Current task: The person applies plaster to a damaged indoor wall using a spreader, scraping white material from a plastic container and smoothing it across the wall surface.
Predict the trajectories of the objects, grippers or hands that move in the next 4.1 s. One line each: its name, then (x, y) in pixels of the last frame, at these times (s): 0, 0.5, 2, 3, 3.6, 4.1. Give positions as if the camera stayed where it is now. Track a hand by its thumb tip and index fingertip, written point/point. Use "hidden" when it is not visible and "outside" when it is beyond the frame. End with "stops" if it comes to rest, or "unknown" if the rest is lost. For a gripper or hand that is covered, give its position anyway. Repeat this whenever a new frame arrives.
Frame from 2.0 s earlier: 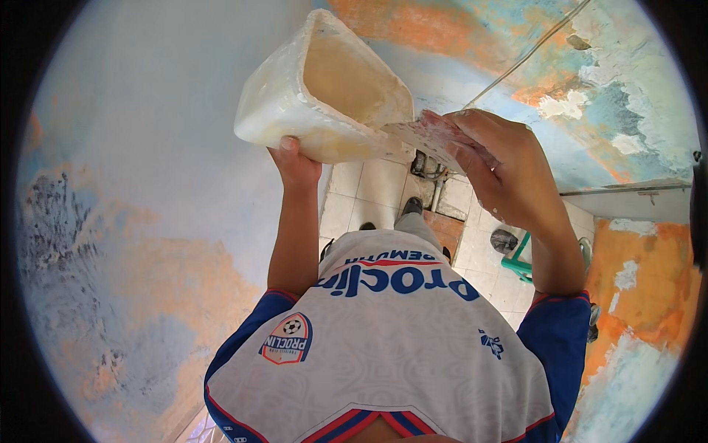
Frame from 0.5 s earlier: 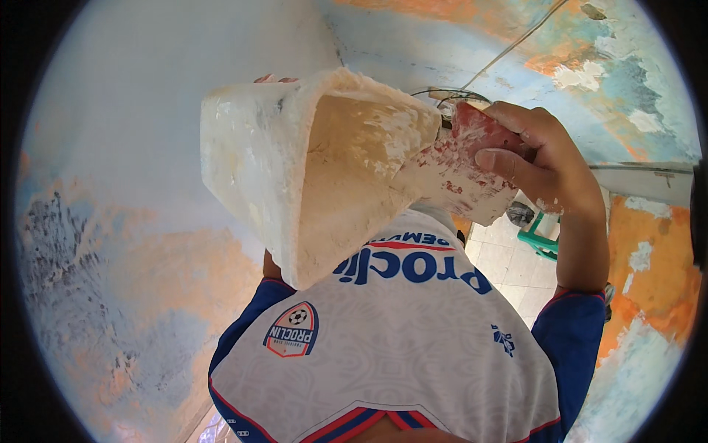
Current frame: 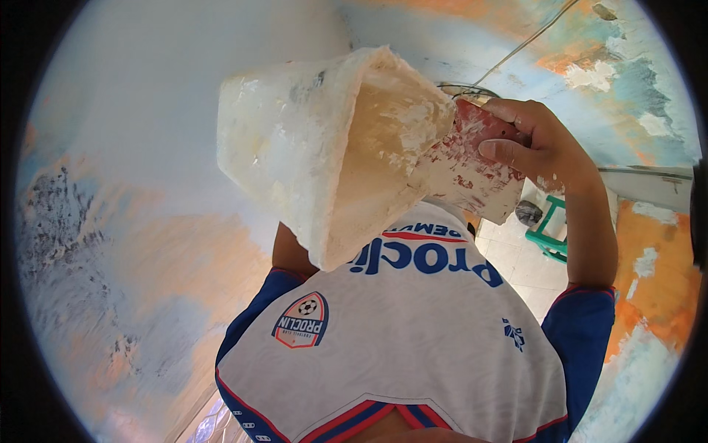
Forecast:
white plastic container: (332, 150) (351, 133) (347, 43) (355, 45) (347, 44) (348, 41)
red plaster spreader: (470, 162) (465, 165) outside hidden outside outside
left hand: (314, 158)/(292, 103) (327, 147)/(299, 90) (306, 54)/(327, 45) (319, 49)/(339, 44) (312, 50)/(331, 44) (311, 46)/(331, 40)
right hand: (484, 151)/(467, 125) (472, 145)/(456, 124) outside unknown

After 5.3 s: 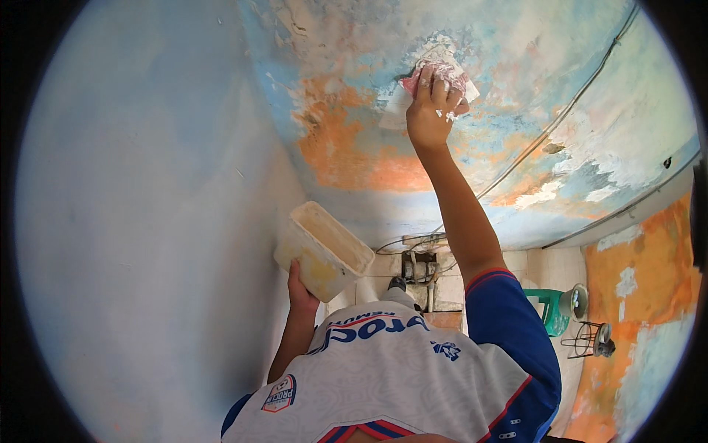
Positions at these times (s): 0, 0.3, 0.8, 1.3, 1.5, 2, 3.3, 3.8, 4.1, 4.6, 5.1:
white plastic container: (323, 250) (328, 251) (327, 258) (323, 261) (321, 262) (325, 259) (319, 270) (318, 269) (317, 263) stops
red plaster spreader: (440, 78) (415, 94) (455, 78) (461, 82) (468, 62) (428, 63) (443, 46) (433, 47) (403, 65) (400, 110) (393, 174)
right hand: (427, 91)/(430, 67) (406, 117)/(401, 90) (458, 86)/(464, 79) (467, 91)/(469, 84) (463, 80)/(468, 64) (420, 93)/(417, 65) (428, 79)/(437, 53) (420, 81)/(428, 54) (408, 83)/(393, 59) (398, 120)/(393, 96) (394, 183)/(385, 170)

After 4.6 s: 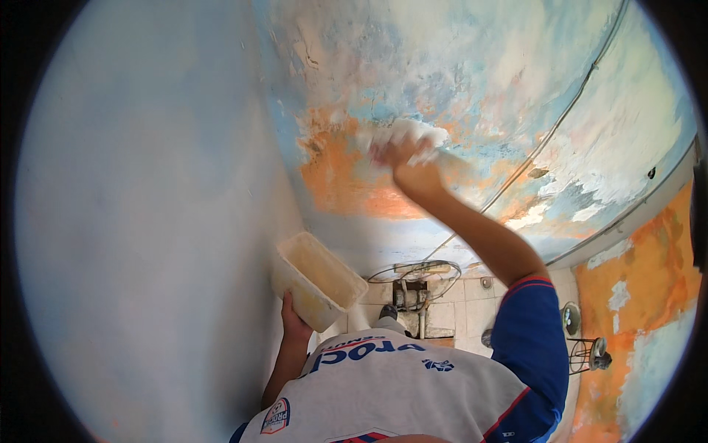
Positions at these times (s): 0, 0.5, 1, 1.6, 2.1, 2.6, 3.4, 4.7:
white plastic container: (317, 280) (318, 284) (322, 292) (332, 300) (355, 307) (369, 318) (351, 317) (439, 320)
red plaster spreader: (400, 141) (391, 201) (392, 197) (388, 190) (434, 82) outside (431, 252) (534, 348)
left hand: (284, 290)/(300, 277) (284, 296)/(301, 283) (295, 304)/(311, 289) (312, 319)/(323, 299) (336, 328)/(342, 304) (351, 338)/(358, 315) (320, 333)/(343, 316) (449, 346)/(407, 335)
right hand: (398, 150)/(394, 128) (391, 210)/(383, 197) (389, 202)/(382, 189) (389, 200)/(381, 190) (433, 95)/(430, 76) outside (447, 262)/(442, 252) (540, 353)/(541, 348)

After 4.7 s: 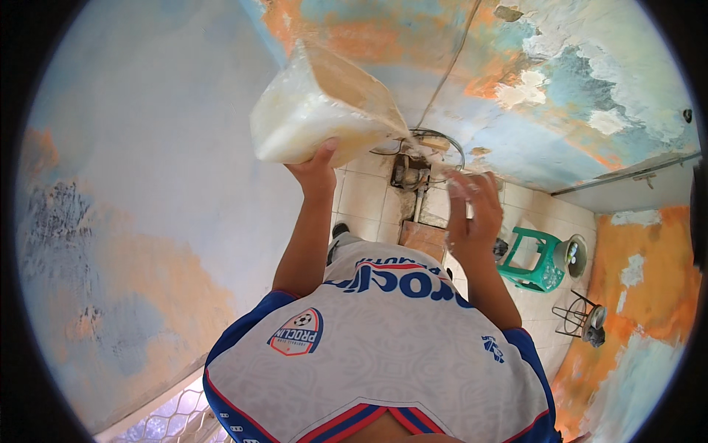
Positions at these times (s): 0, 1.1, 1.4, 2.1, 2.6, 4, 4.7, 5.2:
white plastic container: (324, 109) (374, 126) (382, 125) (370, 118) (351, 116) (305, 100) (303, 126) (303, 114)
red plaster spreader: (440, 165) (482, 161) (499, 161) (498, 167) (427, 200) (375, 141) (381, 107) (396, 64)
left hand: (334, 141)/(292, 122) (344, 170)/(346, 133) (345, 163)/(359, 133) (331, 150)/(346, 123) (319, 144)/(330, 114) (276, 135)/(275, 96) (272, 129)/(288, 122) (274, 121)/(293, 113)
right hand: (456, 183)/(453, 170) (506, 168)/(500, 153) (518, 176)/(513, 159) (522, 178)/(519, 159) (446, 198)/(445, 181) (381, 123)/(379, 115) (393, 116)/(400, 103) (410, 68)/(408, 59)

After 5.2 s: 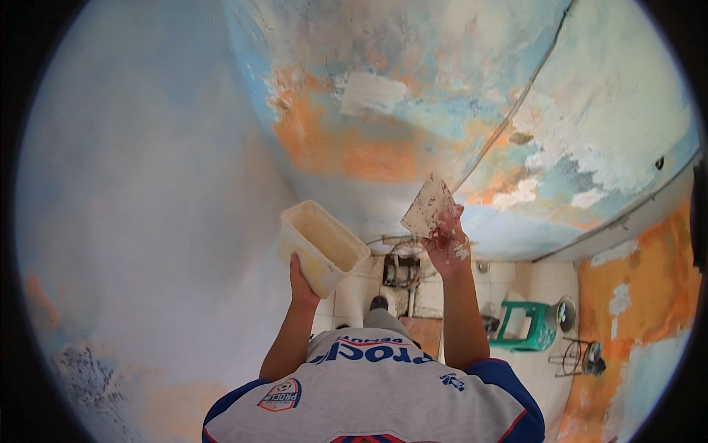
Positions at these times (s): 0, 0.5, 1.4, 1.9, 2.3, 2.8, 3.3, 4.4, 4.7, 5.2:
white plastic container: (322, 247) (336, 228) (296, 232) (284, 221) (277, 221) (279, 222) (278, 227) (289, 230) stops
red plaster spreader: (431, 212) (438, 138) outside hidden hidden (400, 151) (478, 167) (404, 111) (488, 114) (479, 110)
left hand: (293, 255)/(309, 243) (308, 241)/(325, 228) (267, 245)/(286, 232) (259, 233)/(280, 219) (253, 230)/(274, 211) (256, 229)/(276, 215) (255, 228)/(275, 220) (267, 231)/(288, 224) stops
right hand: (447, 218)/(442, 205) (455, 143)/(450, 132) (325, 13)/(319, 2) unknown

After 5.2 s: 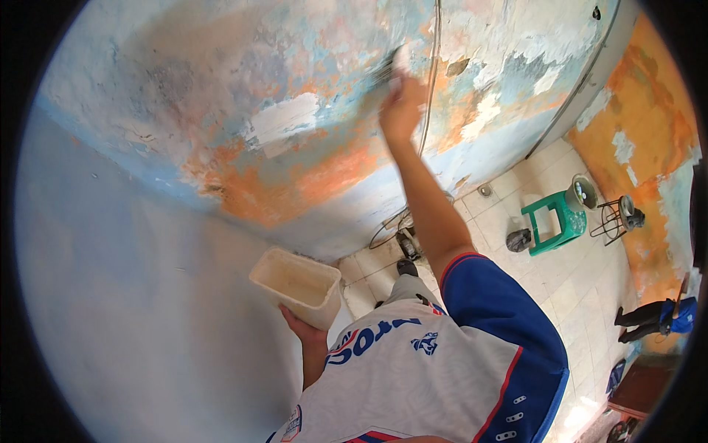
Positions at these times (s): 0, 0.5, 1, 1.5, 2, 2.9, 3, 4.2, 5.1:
white plastic container: (298, 286) (299, 292) (303, 287) (306, 276) (309, 250) (310, 236) (310, 235) (303, 234) (298, 241)
red plaster spreader: (400, 66) (382, 74) (389, 73) (392, 69) (394, 72) (338, 125) (317, 127) (395, 68) (347, 86)
left hand: (279, 305)/(293, 282) (283, 307)/(295, 286) (284, 306)/(298, 284) (286, 292)/(300, 270) (290, 260)/(305, 241) (290, 241)/(309, 225) (288, 241)/(307, 224) (282, 240)/(299, 224) (278, 244)/(294, 230)
right hand: (392, 85)/(395, 80) (365, 99)/(375, 78) (381, 101)/(381, 84) (388, 94)/(388, 82) (389, 95)/(393, 77) (396, 97)/(394, 90) (396, 104)/(394, 97) (385, 98)/(385, 100) (359, 107)/(357, 106)

